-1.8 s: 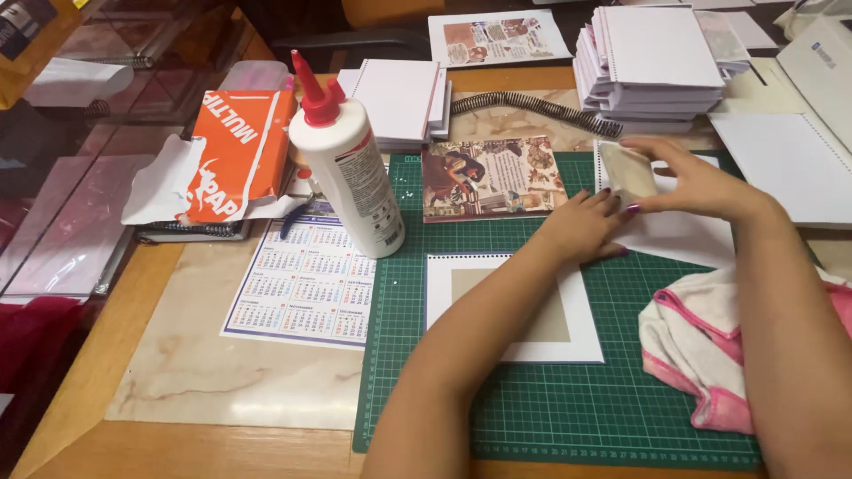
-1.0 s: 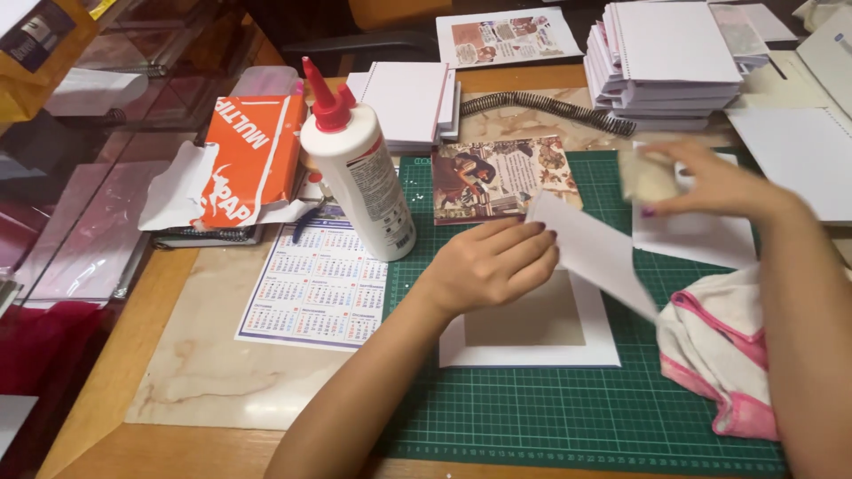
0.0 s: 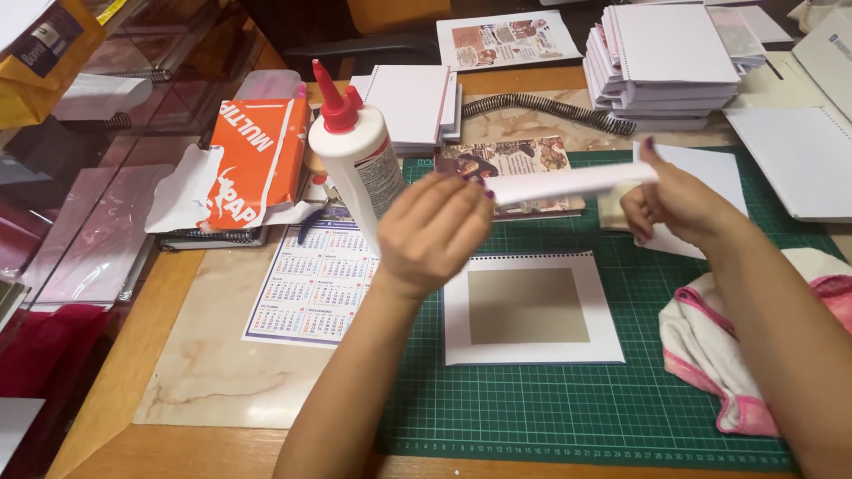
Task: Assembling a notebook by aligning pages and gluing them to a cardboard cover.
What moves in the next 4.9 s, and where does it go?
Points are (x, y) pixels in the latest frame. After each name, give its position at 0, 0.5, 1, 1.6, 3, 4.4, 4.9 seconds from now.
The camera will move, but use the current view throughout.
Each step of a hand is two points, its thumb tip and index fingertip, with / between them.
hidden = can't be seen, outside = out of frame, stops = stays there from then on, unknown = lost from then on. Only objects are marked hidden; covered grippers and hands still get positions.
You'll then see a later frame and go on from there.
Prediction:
white punched paper sheet: (559, 182) (599, 187) (571, 219) (560, 208) (527, 187) (544, 299) (546, 294)
white punched paper sheet: (699, 189) (699, 189) (699, 189) (699, 189) (683, 196) (691, 204) (691, 204)
cardboard cover with white border: (528, 307) (528, 307) (528, 307) (528, 307) (528, 307) (528, 307) (548, 357)
left hand: (496, 194)/(486, 204) (499, 183)/(487, 145) (522, 217)/(545, 203) (516, 215)/(526, 208) (478, 197)/(487, 192) (497, 290)/(490, 250) (485, 287)/(472, 250)
right hand: (649, 138)/(648, 224) (629, 170)/(688, 73) (585, 189)/(579, 158) (579, 180)/(589, 148) (724, 168)/(740, 140) (608, 271)/(622, 215) (600, 264)/(598, 233)

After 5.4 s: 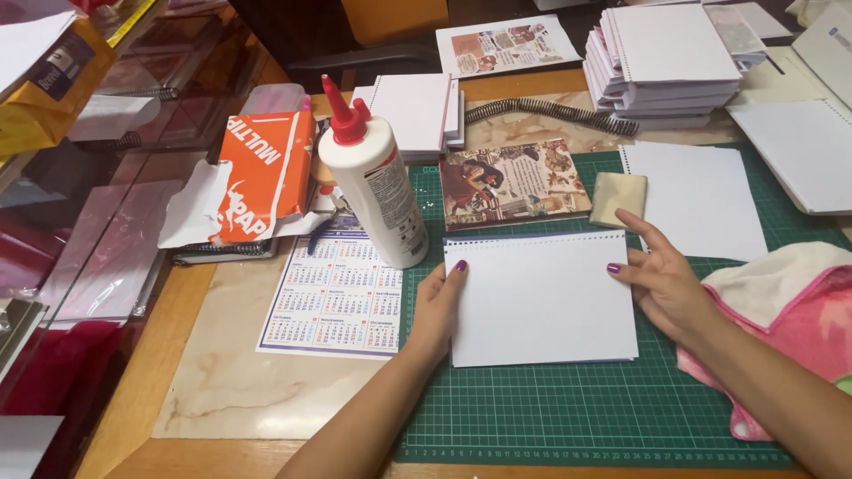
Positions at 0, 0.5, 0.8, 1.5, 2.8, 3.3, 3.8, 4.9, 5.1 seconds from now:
left hand: (463, 266)/(476, 263) (457, 263)/(461, 284) (459, 264)/(471, 271) stops
right hand: (612, 270)/(616, 212) (613, 264)/(603, 242) stops

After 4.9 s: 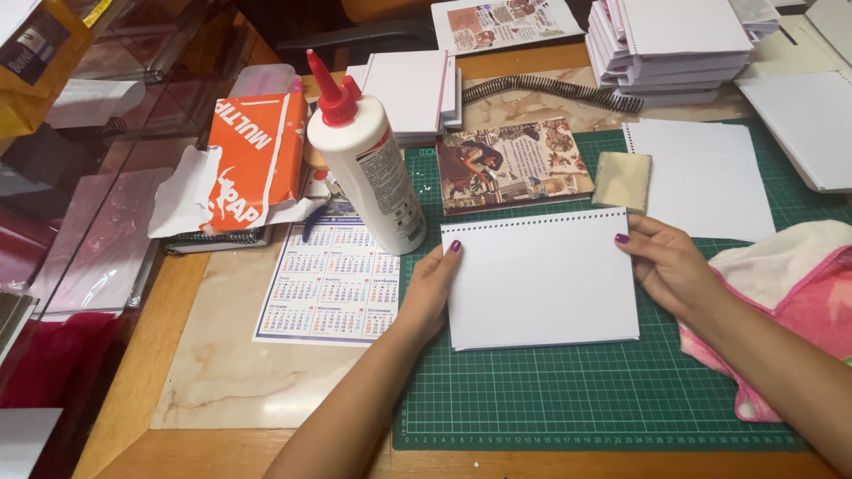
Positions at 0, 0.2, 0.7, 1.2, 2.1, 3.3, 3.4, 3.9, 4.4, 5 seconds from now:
white punched paper sheet: (539, 279) (539, 278) (540, 277) (542, 276) (543, 276) (542, 275) (542, 275) (691, 181) (547, 210) (523, 244)
cardboard cover with white border: (539, 281) (539, 280) (540, 280) (543, 279) (543, 277) (542, 277) (542, 278) (534, 266) (524, 273) (518, 264)
right hand: (617, 242)/(609, 222) (615, 240)/(606, 219) (615, 238)/(604, 216) (617, 234)/(605, 214) (619, 237)/(611, 213) (620, 236)/(611, 212) (619, 236)/(610, 213) (765, 156)/(764, 163) (479, 250)/(486, 245) (524, 223)/(521, 193)

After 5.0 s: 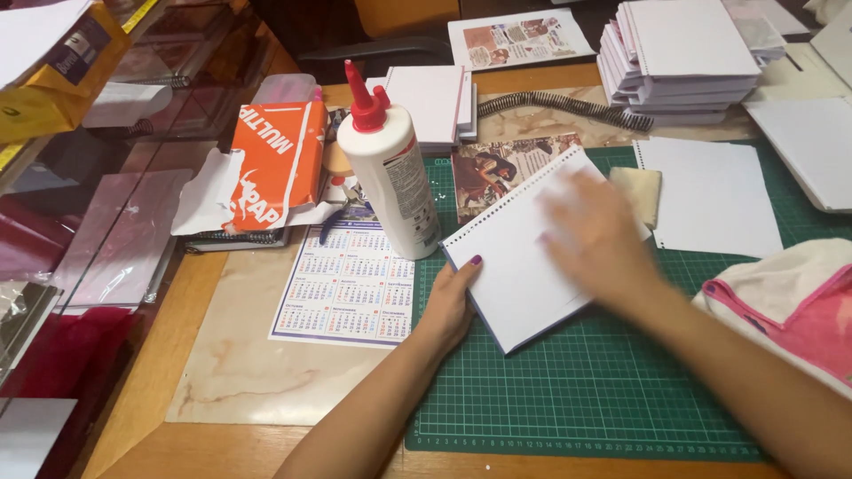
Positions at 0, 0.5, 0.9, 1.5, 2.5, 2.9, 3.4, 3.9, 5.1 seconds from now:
white punched paper sheet: (539, 253) (552, 260) (541, 261) (537, 266) (540, 266) (539, 266) (539, 267) (541, 267) (547, 284)
cardboard cover with white border: (532, 273) (557, 256) (546, 259) (544, 262) (548, 262) (547, 262) (547, 263) (548, 263) (552, 280)
left hand: (477, 258)/(492, 258) (474, 262)/(482, 244) (461, 250)/(469, 236) (451, 240)/(470, 238) (453, 245)/(472, 241) (454, 244)/(473, 242) (454, 245)/(472, 241) (452, 244)/(470, 239) (464, 250)/(478, 243)
right hand: (541, 232)/(539, 204) (603, 215)/(605, 205) (598, 221)/(597, 216) (593, 223)/(593, 219) (597, 221)/(595, 217) (597, 222)/(594, 216) (596, 223)/(591, 215) (597, 225)/(593, 214) (608, 219)/(608, 216)

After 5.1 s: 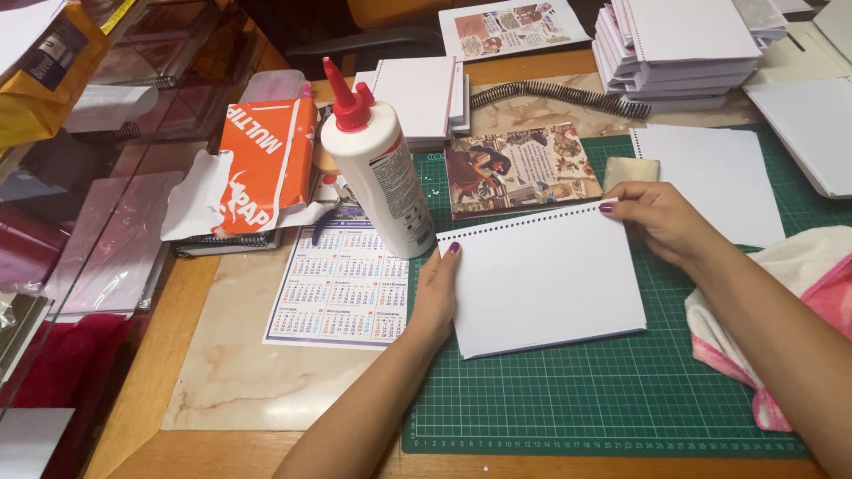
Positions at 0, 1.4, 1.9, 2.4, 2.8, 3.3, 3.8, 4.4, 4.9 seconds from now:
white punched paper sheet: (542, 279) (541, 279) (542, 279) (563, 287) (559, 302) (558, 300) (554, 225) (532, 201) (525, 194)
cardboard cover with white border: (542, 281) (541, 281) (542, 281) (564, 290) (560, 311) stops
left hand: (456, 248)/(471, 240) (454, 245)/(473, 237) (457, 245)/(477, 241) (489, 276)/(499, 249) (529, 333)/(538, 298) (530, 334)/(537, 298) (534, 322)/(544, 286) (531, 340)/(544, 303) (532, 343)/(545, 309)
right hand: (603, 211)/(602, 208) (608, 214)/(605, 215) (609, 215)/(605, 216) (611, 226)/(609, 228) (609, 241)/(607, 246) (603, 246)/(602, 243) (613, 200)/(603, 178) (559, 179)/(554, 154) (537, 201)/(530, 180)

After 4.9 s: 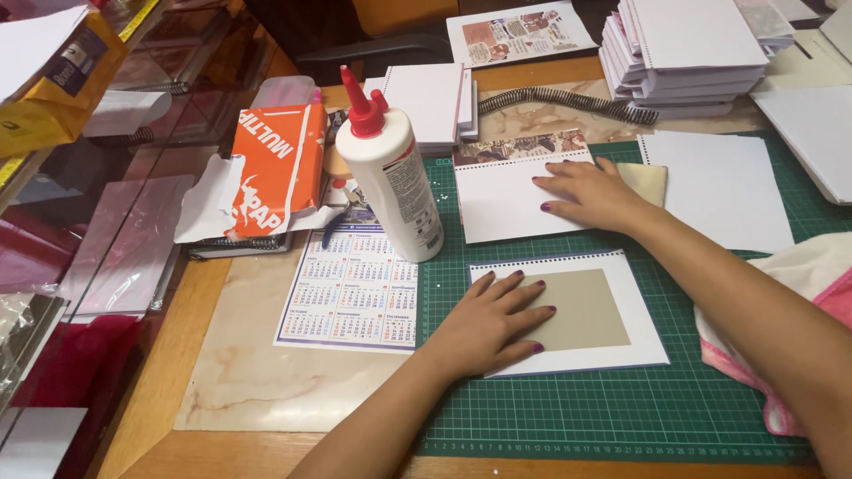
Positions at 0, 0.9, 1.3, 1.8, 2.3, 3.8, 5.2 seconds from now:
white glue bottle with red nozzle: (389, 180) (386, 191) (465, 172) (530, 136) (614, 95) (521, 146) (537, 146)
left hand: (539, 345)/(552, 311) (503, 282)/(512, 270) (410, 208)/(458, 206) (537, 225)/(491, 141) (534, 296)/(531, 283) (554, 353)/(564, 305) (556, 349)/(562, 304)
right hand: (543, 204)/(537, 183) (397, 252)/(402, 158) (449, 183)/(440, 192) (513, 196)/(533, 95) (572, 124)/(611, 59) (500, 170)/(517, 118) (503, 168)/(535, 111)

